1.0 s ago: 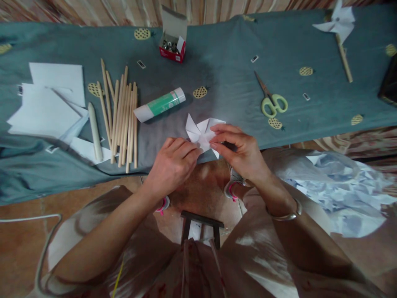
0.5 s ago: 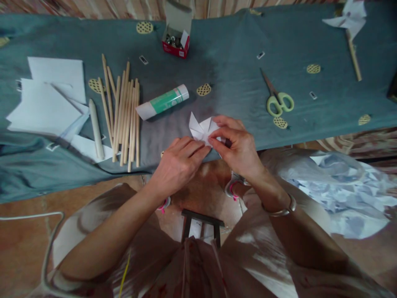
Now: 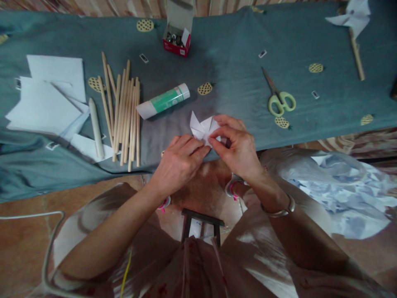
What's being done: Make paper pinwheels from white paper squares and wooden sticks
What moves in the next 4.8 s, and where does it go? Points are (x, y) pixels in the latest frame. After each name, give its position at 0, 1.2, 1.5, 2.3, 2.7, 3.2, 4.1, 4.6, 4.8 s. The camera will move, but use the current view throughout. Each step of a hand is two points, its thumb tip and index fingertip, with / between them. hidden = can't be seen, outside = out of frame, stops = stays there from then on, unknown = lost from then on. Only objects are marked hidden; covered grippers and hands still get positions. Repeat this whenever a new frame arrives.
left hand: (206, 155)/(209, 150) (207, 154)/(208, 150) (206, 153)/(209, 149) (197, 141)/(199, 139) (208, 154)/(206, 149) (204, 152)/(201, 153) (205, 158)/(213, 152) stops
right hand: (213, 139)/(210, 141) (215, 146)/(203, 140) (216, 145)/(203, 139) (230, 138)/(219, 131) (229, 145)/(217, 140) (233, 148)/(220, 142) (214, 142)/(210, 142) (211, 141)/(206, 136) (211, 141)/(206, 136)

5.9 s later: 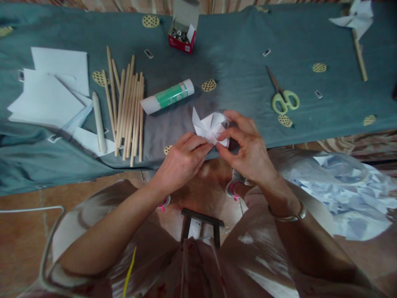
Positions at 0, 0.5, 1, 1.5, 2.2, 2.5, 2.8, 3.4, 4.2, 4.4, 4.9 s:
white folded paper pinwheel head: (210, 132) (210, 132) (209, 132) (209, 131) (207, 131) (207, 131) (208, 132) (207, 129) (201, 127) (204, 130) (208, 128)
left hand: (208, 152)/(213, 148) (209, 152)/(214, 148) (209, 153)/(214, 149) (209, 153)/(214, 149) (210, 152)/(214, 149) (210, 152)/(215, 149) (207, 148)/(209, 146) (194, 133)/(191, 122) (204, 135)/(195, 116) (205, 138)/(197, 118) (208, 133)/(197, 112)
right hand: (219, 145)/(218, 142) (219, 144)/(215, 140) (220, 145)/(207, 136) (219, 144)/(206, 136) (216, 146)/(205, 138) (214, 148)/(205, 140) (212, 151)/(202, 140) (214, 143)/(204, 139) (208, 150)/(196, 133) (214, 150)/(199, 136) (232, 131)/(224, 123)

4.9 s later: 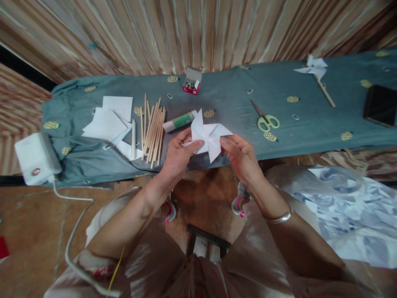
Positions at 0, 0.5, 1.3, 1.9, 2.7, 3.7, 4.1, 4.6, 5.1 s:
white folded paper pinwheel head: (207, 139) (209, 139) (209, 138) (217, 138) (213, 136) (216, 139) (213, 137) (218, 138) (221, 139)
left hand: (206, 142)/(200, 130) (208, 141)/(202, 129) (209, 140)/(203, 130) (214, 139)/(211, 135) (213, 136)/(210, 139) (217, 140)/(213, 143) (213, 136)/(211, 140) (220, 138)/(214, 145) (222, 141)/(218, 148)
right hand: (220, 140)/(218, 136) (218, 143)/(219, 145) (218, 141)/(221, 140) (221, 141)/(225, 143) (228, 139)/(227, 141) (230, 142)/(230, 138) (222, 154)/(220, 150) (224, 146)/(224, 147) (224, 144)/(224, 147)

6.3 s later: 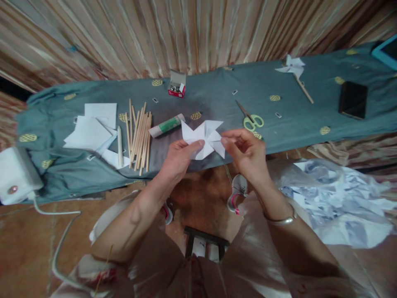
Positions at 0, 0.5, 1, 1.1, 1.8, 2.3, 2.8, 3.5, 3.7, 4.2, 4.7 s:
white folded paper pinwheel head: (205, 140) (209, 146) (213, 140) (214, 139) (217, 140) (214, 141) (214, 141) (212, 141) (212, 141) (212, 141) (205, 136)
left hand: (206, 142)/(203, 145) (214, 147)/(207, 151) (213, 143)/(210, 145) (215, 142)/(212, 143) (221, 146)/(214, 143) (220, 147)/(212, 142) (218, 147)/(211, 142) (216, 144)/(209, 141) (215, 144)/(209, 142) (217, 142)/(209, 146) (209, 137)/(203, 138)
right hand: (220, 141)/(221, 142) (210, 147)/(219, 154) (212, 142)/(218, 149) (212, 141)/(219, 149) (216, 138)/(217, 145) (213, 138)/(218, 148) (213, 140)/(216, 148) (212, 142)/(214, 146) (212, 142)/(215, 147) (213, 143)/(216, 148) (219, 132)/(216, 145)

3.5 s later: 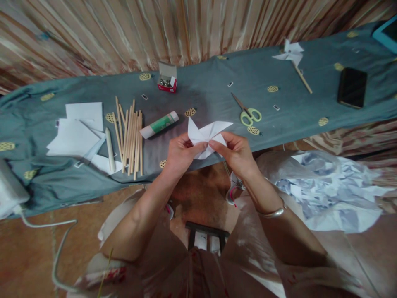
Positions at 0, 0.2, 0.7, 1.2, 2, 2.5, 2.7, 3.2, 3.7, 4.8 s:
white folded paper pinwheel head: (208, 141) (208, 140) (208, 140) (200, 136) (168, 132) (164, 138) (163, 137) (161, 136) (160, 136) (164, 132)
left hand: (212, 144)/(205, 140) (212, 145)/(205, 141) (213, 142)/(205, 146) (204, 137)/(199, 139) (168, 134)/(169, 131) (164, 136)/(166, 142) (163, 136)/(167, 141) (161, 135)/(165, 141) (161, 135)/(164, 141) (165, 133)/(163, 132)
right hand: (208, 143)/(210, 146) (209, 143)/(212, 147) (210, 143)/(212, 148) (215, 132)/(213, 145) (173, 92)/(172, 97) (164, 84)/(168, 88) (162, 85)/(167, 87) (163, 84)/(165, 87) (163, 82)/(166, 85) (203, 130)/(198, 129)

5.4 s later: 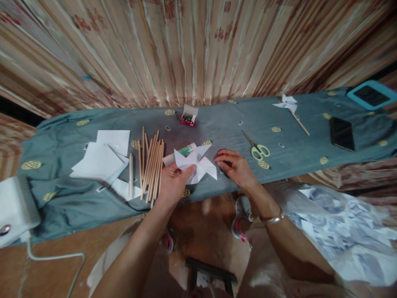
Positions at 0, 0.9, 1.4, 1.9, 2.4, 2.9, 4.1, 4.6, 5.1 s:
white folded paper pinwheel head: (197, 164) (209, 164) (220, 168) (221, 169) stops
small metal thumbtack: hidden (240, 157) (224, 173) stops
left hand: (198, 166)/(194, 163) (210, 167)/(205, 164) (222, 169)/(217, 169) (224, 170)/(220, 169) (226, 171)/(220, 169) (231, 174)/(221, 169) (230, 173)/(222, 170) (229, 172)/(221, 169) (228, 173)/(221, 173)
right hand: (218, 163)/(213, 163) (238, 161)/(238, 162) (226, 176)/(225, 176) (227, 175)/(226, 174) (228, 174)/(227, 174) (228, 172)/(227, 173) (230, 174)/(234, 151) (233, 173)/(232, 173) (227, 174)/(228, 176)

